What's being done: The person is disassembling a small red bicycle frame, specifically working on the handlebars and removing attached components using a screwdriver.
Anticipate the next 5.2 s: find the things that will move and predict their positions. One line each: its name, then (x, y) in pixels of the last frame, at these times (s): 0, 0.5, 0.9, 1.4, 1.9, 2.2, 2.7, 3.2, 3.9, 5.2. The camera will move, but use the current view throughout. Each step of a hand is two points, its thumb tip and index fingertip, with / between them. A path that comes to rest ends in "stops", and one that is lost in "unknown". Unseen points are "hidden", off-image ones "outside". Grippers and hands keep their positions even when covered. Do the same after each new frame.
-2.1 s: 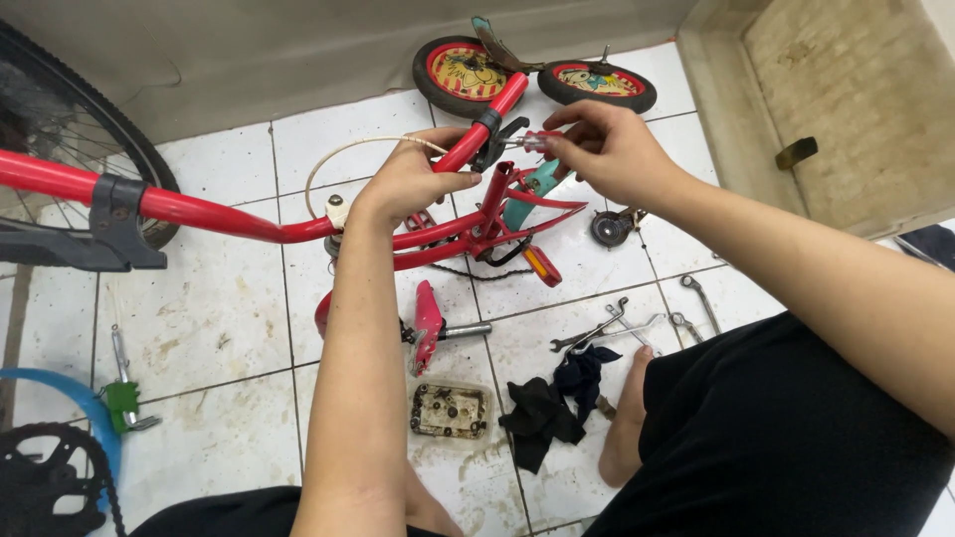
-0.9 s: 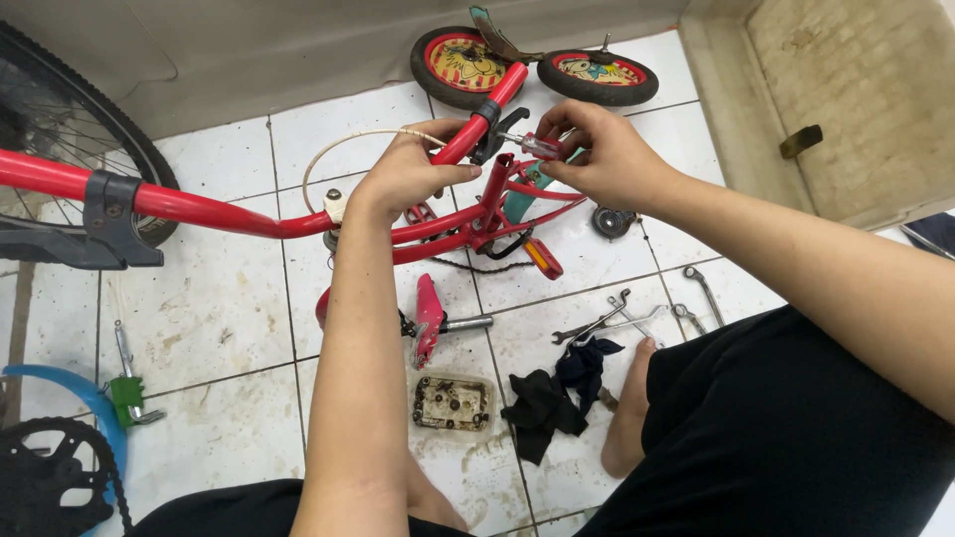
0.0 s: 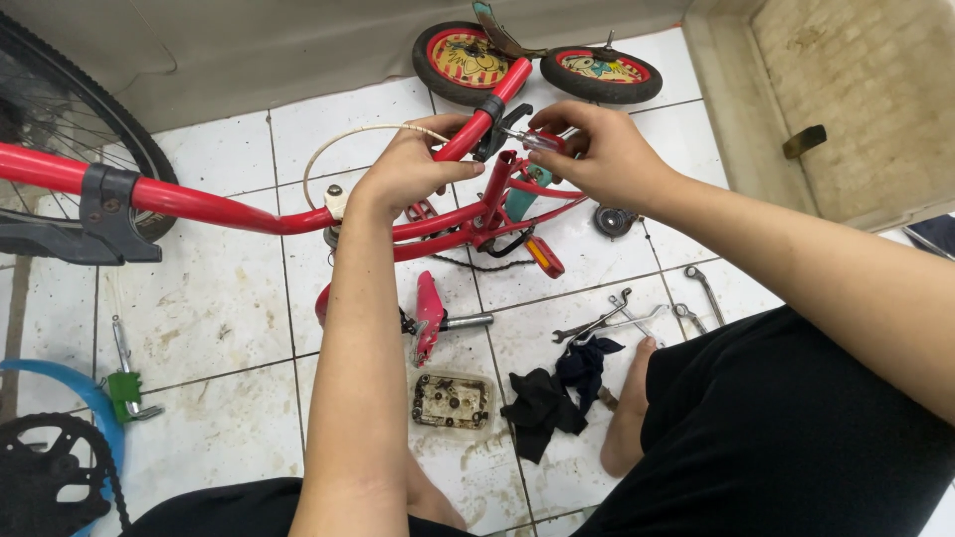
red bicycle frame with handlebars: (337, 209) (337, 209) (338, 209) (339, 209) (338, 208) (338, 207) (340, 208) (342, 208) (341, 212) (363, 225)
small red-handled screwdriver: (537, 140) (537, 139) (540, 138) (540, 129) (541, 134) (540, 125) (539, 141) (545, 128) (541, 131) (386, 283)
left hand: (473, 173)/(470, 128) (475, 174)/(472, 129) (475, 172)/(474, 129) (476, 173)/(471, 130) (476, 173)/(473, 127) (477, 172)/(473, 124) (477, 170)/(475, 127) (477, 171)/(476, 128) (476, 170)/(470, 124) (411, 300)/(401, 277)
right hand: (540, 160)/(535, 130) (551, 142)/(536, 127) (558, 160)/(539, 115) (538, 145)/(536, 131) (553, 147)/(542, 120) (542, 144)/(540, 117) (548, 156)/(543, 118) (541, 143)/(539, 126) (539, 147)/(535, 126) (369, 297)/(393, 269)

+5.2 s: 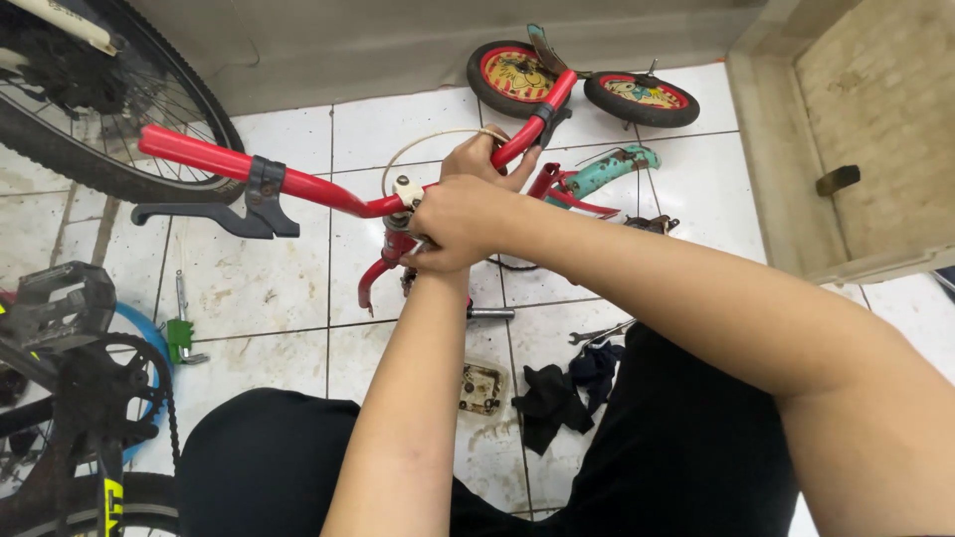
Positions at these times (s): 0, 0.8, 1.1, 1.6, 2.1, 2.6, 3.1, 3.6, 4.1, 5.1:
red bicycle frame with handlebars: (407, 197) (410, 190) (390, 181) (379, 168) stops
small red-handled screwdriver: (424, 243) (458, 193) (566, 121) (599, 158) (569, 168) (564, 161) (559, 162) (560, 158) (555, 155) (555, 149)
left hand: (441, 270)/(435, 247) (495, 175)/(510, 162) (534, 150)/(489, 190) (509, 176)/(492, 153) (504, 169)/(505, 135) (505, 170)/(505, 137) (507, 164)/(510, 139) (508, 163)/(511, 138) (508, 162)/(507, 132) (505, 161)/(504, 126)
right hand: (409, 252)/(431, 233) (443, 217)/(461, 208) (556, 143)/(562, 142) (608, 176)/(599, 153) (583, 181)/(569, 158) (576, 173)/(564, 152) (572, 178)/(561, 156) (572, 174)/(561, 154) (557, 174)/(560, 154) (561, 161)/(566, 154)

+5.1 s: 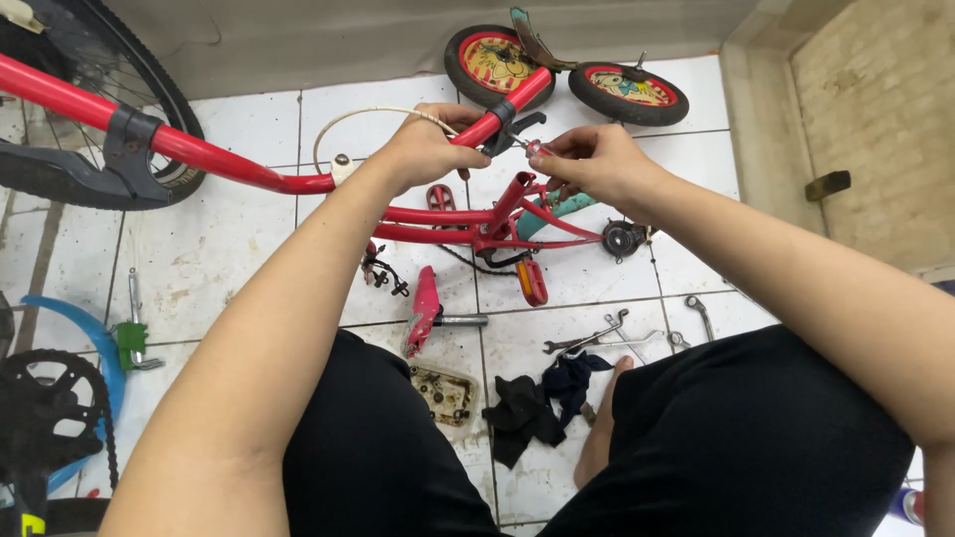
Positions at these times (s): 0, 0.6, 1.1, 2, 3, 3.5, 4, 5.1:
red bicycle frame with handlebars: (345, 176) (344, 176) (346, 176) (345, 178) (346, 182) (342, 179) (338, 168) (379, 224)
small red-handled screwdriver: (536, 151) (539, 145) (545, 141) (547, 163) (548, 151) (562, 130) (563, 160) (575, 203)
left hand: (482, 164)/(482, 126) (482, 161)/(485, 128) (483, 162)/(486, 126) (483, 169)/(486, 132) (487, 181)/(494, 133) (482, 169)/(489, 131) (471, 193)/(490, 160) (452, 220)/(486, 180)
right hand: (541, 164)/(548, 156) (549, 150)/(549, 142) (558, 127)/(546, 139) (553, 163)/(546, 146) (530, 158)/(522, 150) (563, 147)/(557, 122) (561, 173)/(560, 157) (583, 216)/(573, 186)

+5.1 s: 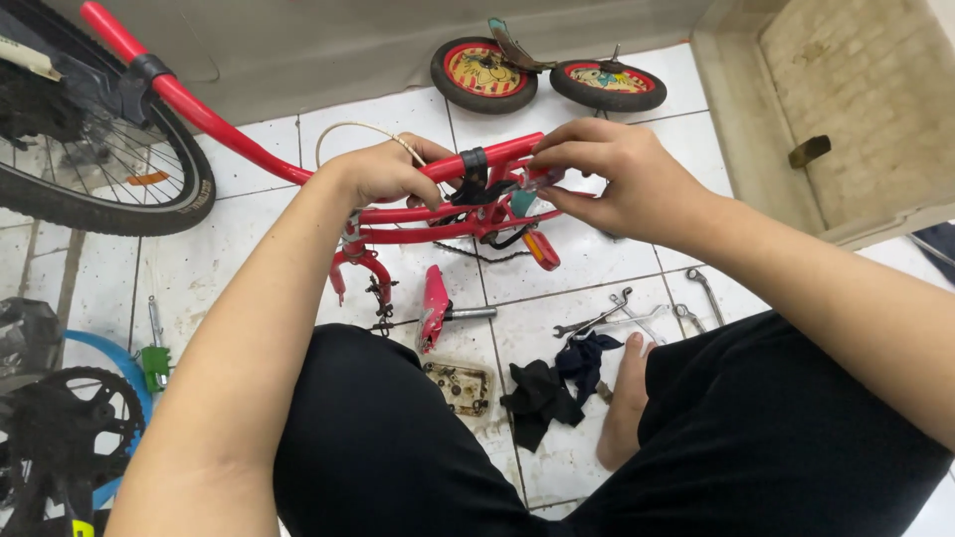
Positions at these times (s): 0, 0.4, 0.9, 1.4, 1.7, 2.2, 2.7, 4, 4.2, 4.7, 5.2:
red bicycle frame with handlebars: (363, 218) (361, 215) (359, 217) (315, 181) (322, 187) (335, 182) (321, 174) stops
small red-handled screwdriver: (537, 176) (517, 182) (509, 180) (495, 176) (496, 148) (515, 133) (513, 140) (504, 138) (506, 135) (510, 135) (513, 137)
left hand: (432, 209)/(462, 170) (429, 205)/(464, 166) (427, 203)/(462, 165) (441, 180)/(457, 141) (449, 172)/(455, 131) (467, 152)/(435, 158) (446, 122)/(418, 163) (443, 121)/(420, 156) stops
right hand: (547, 188)/(533, 160) (526, 194)/(516, 165) (516, 194)/(510, 166) (505, 185)/(501, 169) (493, 159)/(513, 141) (510, 152)/(524, 137) (515, 154)/(524, 132) (507, 139)/(513, 136) (508, 140)/(515, 127) (512, 162)/(519, 129) (521, 129)/(512, 129)

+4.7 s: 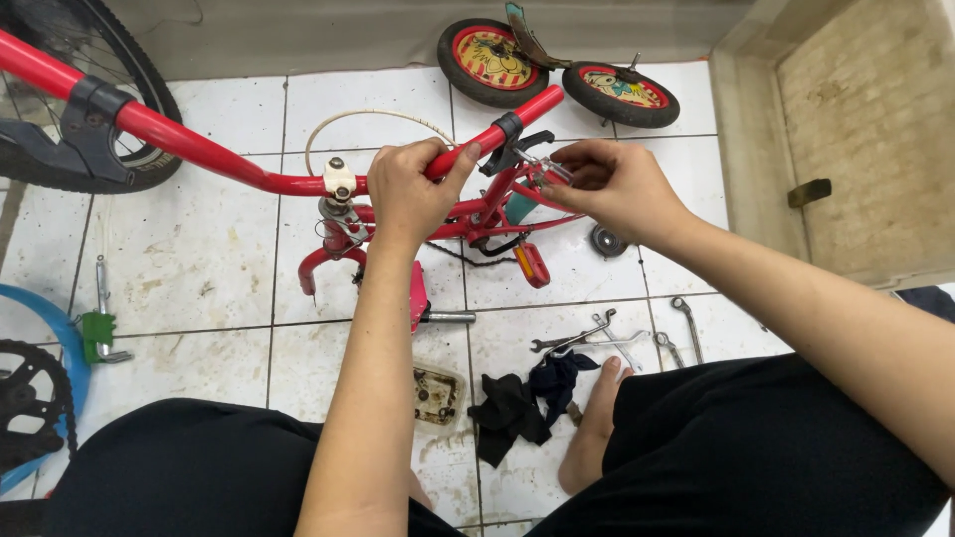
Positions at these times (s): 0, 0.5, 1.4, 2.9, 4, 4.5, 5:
red bicycle frame with handlebars: (339, 183) (339, 182) (355, 194) (340, 183) (347, 186) stops
left hand: (483, 146)/(450, 176) (482, 148)/(452, 171) (492, 166)/(464, 162) (471, 182)/(488, 121) (477, 178)/(494, 120) stops
right hand: (548, 198)/(558, 162) (562, 165)/(552, 161) (552, 185)/(562, 148) (553, 189)/(552, 162) (560, 183)/(558, 158) (561, 176)/(560, 153) (557, 168)/(552, 151)

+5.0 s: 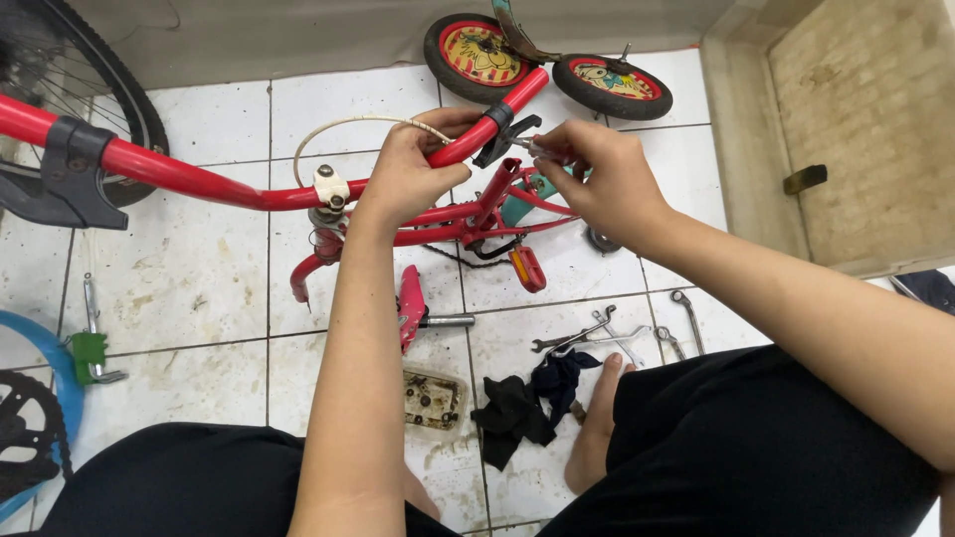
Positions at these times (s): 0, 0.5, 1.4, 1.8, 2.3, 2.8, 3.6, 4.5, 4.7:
red bicycle frame with handlebars: (331, 189) (336, 190) (329, 181) (330, 180) (329, 180) (325, 168) (329, 125) (318, 113) (313, 117)
small red-handled screwdriver: (543, 151) (548, 167) (552, 182) (553, 181) (551, 171) (543, 137) (578, 128) (567, 127) (565, 114)
left hand: (465, 179)/(479, 116) (468, 185)/(486, 126) (459, 197)/(478, 137) (464, 195)/(480, 133) (463, 191)/(479, 130) (460, 167)/(486, 108) (477, 127)/(503, 74) (472, 125)/(500, 68) (469, 126)/(497, 69)
right hand: (543, 161)/(537, 144) (553, 179)/(556, 161) (548, 195)/(561, 176) (546, 192)/(560, 175) (546, 183)/(558, 168) (549, 149)/(543, 142) (599, 89)/(571, 107) (560, 119)/(572, 127) (548, 114)/(564, 117)

